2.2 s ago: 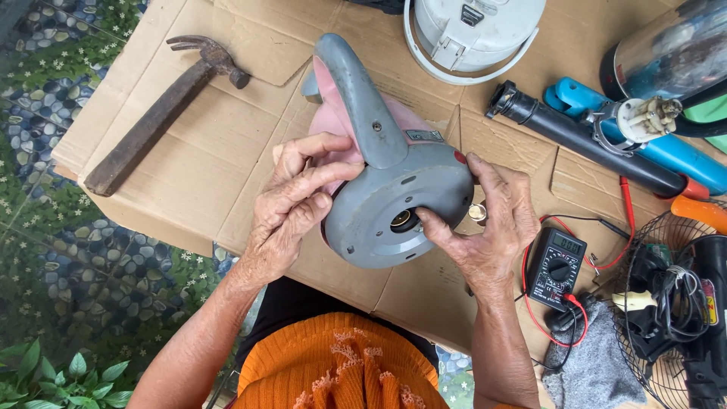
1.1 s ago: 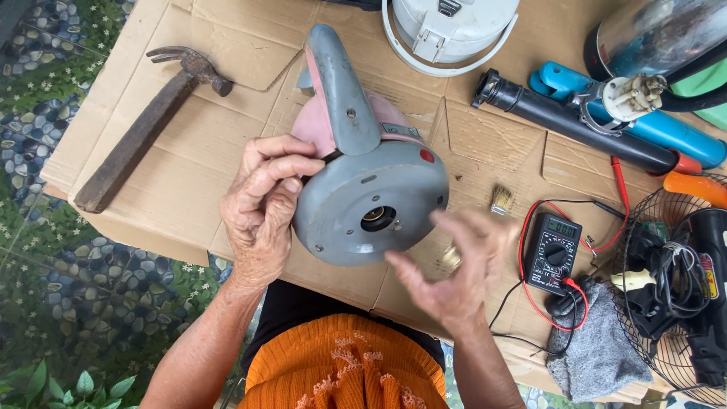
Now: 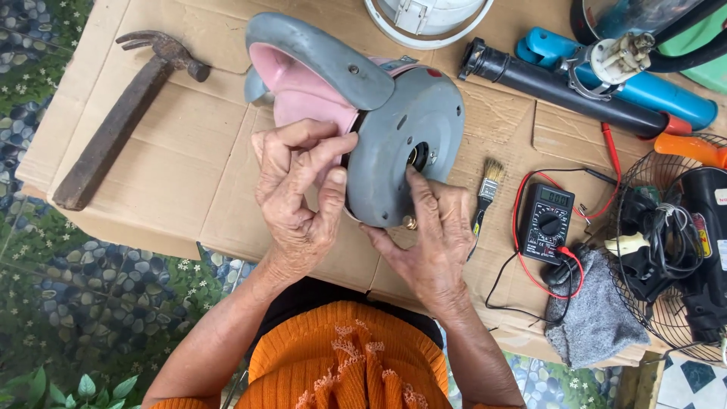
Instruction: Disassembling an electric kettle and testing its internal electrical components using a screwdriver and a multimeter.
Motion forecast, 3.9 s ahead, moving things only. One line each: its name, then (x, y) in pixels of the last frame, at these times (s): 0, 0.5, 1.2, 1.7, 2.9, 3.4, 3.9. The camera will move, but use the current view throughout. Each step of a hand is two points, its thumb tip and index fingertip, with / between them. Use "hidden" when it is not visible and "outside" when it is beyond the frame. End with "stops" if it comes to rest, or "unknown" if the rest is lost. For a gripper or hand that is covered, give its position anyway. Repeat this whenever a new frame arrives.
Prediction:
pink and grey electric kettle: (363, 125) (375, 118) (372, 110) (360, 109) (316, 132) (289, 149) (299, 153)
clear-handled tester screwdriver with brass cap: (410, 223) (453, 211) (397, 234) (401, 230) (403, 221) (378, 245) (397, 245)
left hand: (335, 172)/(348, 137) (400, 165)/(410, 131) (396, 178)/(346, 131) (343, 159)/(301, 138) (250, 183)/(238, 156) (224, 215)/(203, 190) (244, 217)/(219, 198)
right hand: (363, 218)/(414, 170) (405, 211)/(447, 160) (366, 210)/(403, 178) (345, 224)/(396, 180) (371, 214)/(411, 172) (338, 235)/(382, 192) (363, 230)/(396, 196)

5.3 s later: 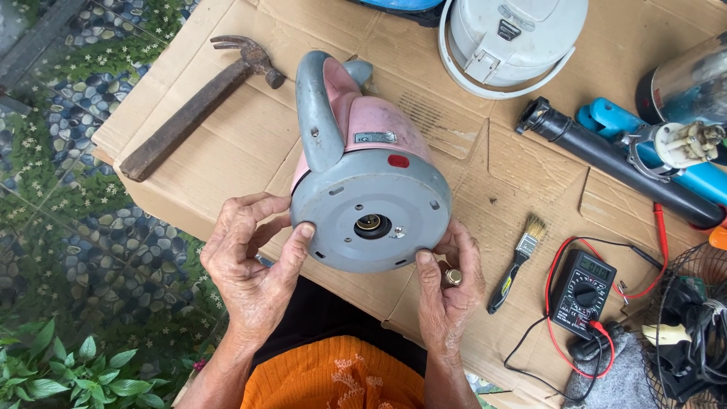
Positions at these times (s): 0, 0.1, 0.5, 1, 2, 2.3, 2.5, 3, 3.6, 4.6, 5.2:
clear-handled tester screwdriver with brass cap: (452, 276) (452, 276) (455, 274) (461, 273) (464, 283) stops
left hand: (308, 223)/(291, 203) (306, 223)/(289, 203) (306, 218)/(290, 199) (315, 213)/(297, 191) (320, 217)/(299, 193) (313, 215)/(297, 192) (315, 213)/(297, 190) (318, 207)/(301, 187) (320, 208)/(300, 189) (319, 206)/(298, 176) (317, 210)/(299, 179)

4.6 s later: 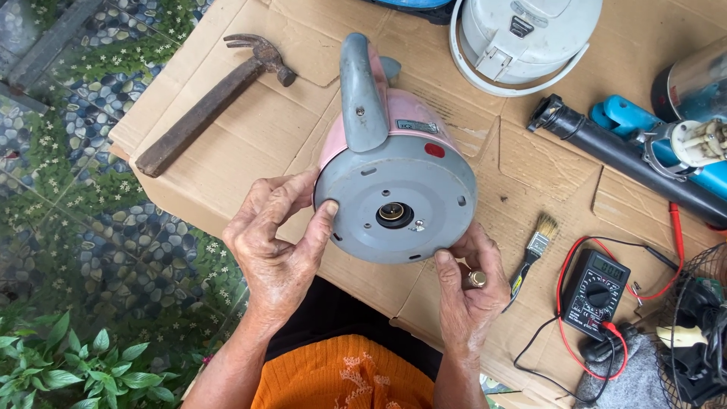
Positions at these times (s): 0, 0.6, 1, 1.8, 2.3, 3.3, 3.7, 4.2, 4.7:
pink and grey electric kettle: (390, 162) (389, 164) (395, 165) (413, 159) (418, 161) (417, 163) (425, 166) (440, 164) (442, 164)
clear-handled tester screwdriver with brass cap: (476, 278) (477, 279) (485, 277) (601, 259) (568, 246) (568, 218) (488, 276) (472, 260) (459, 250)
small dark screw: (503, 198) (503, 198) (503, 198) (503, 198) (508, 202) (476, 214) (451, 224) (458, 208) (455, 201)
left hand: (331, 200)/(311, 171) (329, 205)/(312, 174) (339, 204)/(332, 183) (351, 193)/(351, 170) (357, 196)/(357, 173) (357, 200)/(358, 175) (378, 208)/(380, 184) (402, 214)/(414, 192) (406, 216)/(419, 192)
right hand: (445, 252)/(469, 223) (444, 252)/(469, 222) (451, 251)/(477, 220) (583, 227)/(593, 213) (502, 207)/(502, 198) (553, 202)/(543, 196) (449, 225)/(481, 223) (462, 213)/(475, 209) (473, 209)/(470, 195)

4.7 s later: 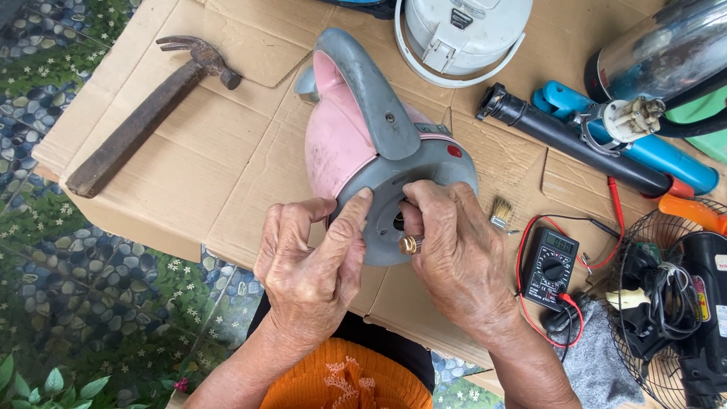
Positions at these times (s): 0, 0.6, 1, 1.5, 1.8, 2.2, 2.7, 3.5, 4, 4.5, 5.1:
pink and grey electric kettle: (383, 161) (375, 156) (373, 156) (367, 153) (360, 154) (363, 155) (364, 153) stops
clear-handled tester screwdriver with brass cap: (410, 244) (422, 241) (413, 226) (418, 190) (417, 176) (418, 185) (532, 231) (470, 237) (462, 227) (459, 225) (451, 225)
small dark screw: (400, 197) (395, 188) hidden hidden hidden (374, 175) (372, 174) (375, 171) stops
left hand: (352, 216)/(363, 192) (343, 212)/(347, 184) (345, 211)/(347, 180) (364, 209)/(341, 173) (377, 200)/(324, 179) (374, 192)/(326, 172) (372, 193)/(327, 174) (374, 190)/(329, 170) stops
right hand: (421, 202)/(415, 189) (401, 196)/(404, 183) (421, 183)/(406, 190) (397, 171)/(406, 182) (381, 170)/(407, 175) (380, 172)/(400, 180) (488, 238)/(479, 179) (477, 271)/(473, 243) (466, 255)/(463, 235) (459, 255)/(484, 244) (450, 257)/(465, 222)

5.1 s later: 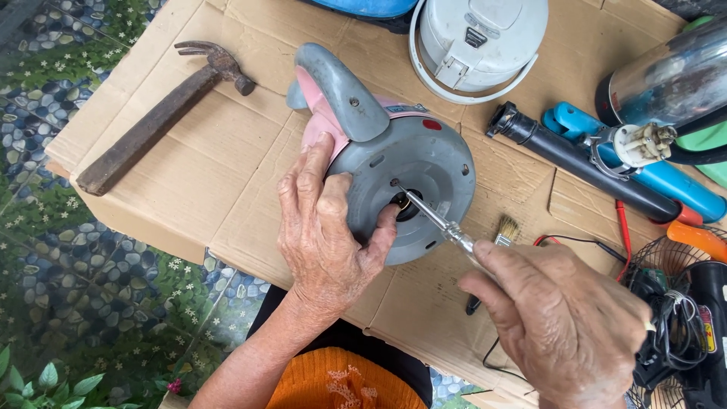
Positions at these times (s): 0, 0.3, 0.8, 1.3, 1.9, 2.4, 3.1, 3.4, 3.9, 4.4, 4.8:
clear-handled tester screwdriver with brass cap: (466, 243) (454, 235) (468, 244) (464, 246) (465, 244) (468, 235) (478, 232) (471, 230) (468, 230) (473, 227) (475, 233)
right hand: (464, 275)/(480, 240) (449, 281)/(463, 236) (455, 275)/(490, 229) (473, 274)/(481, 248) (458, 276)/(494, 241) (471, 263)/(499, 233) (457, 273)/(506, 217) (475, 255)/(496, 224) (500, 227)/(488, 221) (471, 259)/(500, 210) (463, 260)/(523, 243)

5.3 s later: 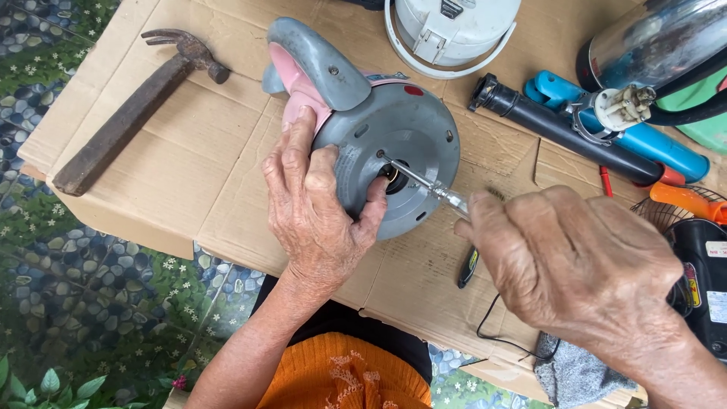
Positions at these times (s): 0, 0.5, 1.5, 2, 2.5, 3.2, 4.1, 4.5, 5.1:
pink and grey electric kettle: (366, 133) (368, 132) (374, 133) (382, 146) (411, 159) (410, 184) (363, 152) (382, 153) (390, 140)
clear-handled tester screwdriver with brass cap: (453, 200) (456, 200) (463, 199) (494, 214) (518, 233) (507, 200) (466, 129) (459, 150) (448, 181)
small dark screw: (381, 153) (382, 154) (387, 152) (399, 172) hidden hidden hidden hidden hidden
left hand: (381, 179)/(332, 148) (382, 177)/(333, 150) (388, 176)/(331, 146) (403, 196)/(349, 163) (442, 229)/(413, 200) (418, 284)/(390, 226) (340, 131)/(305, 89) (382, 131)/(330, 109) (449, 107)/(400, 93)
right hand: (468, 210)/(475, 194) (496, 199)/(483, 197) (459, 222)/(501, 196) (494, 227)/(517, 223) (523, 259)/(518, 256) (505, 220)/(488, 213) (458, 171)/(467, 158) (451, 166)/(447, 159) (441, 185)/(458, 174)

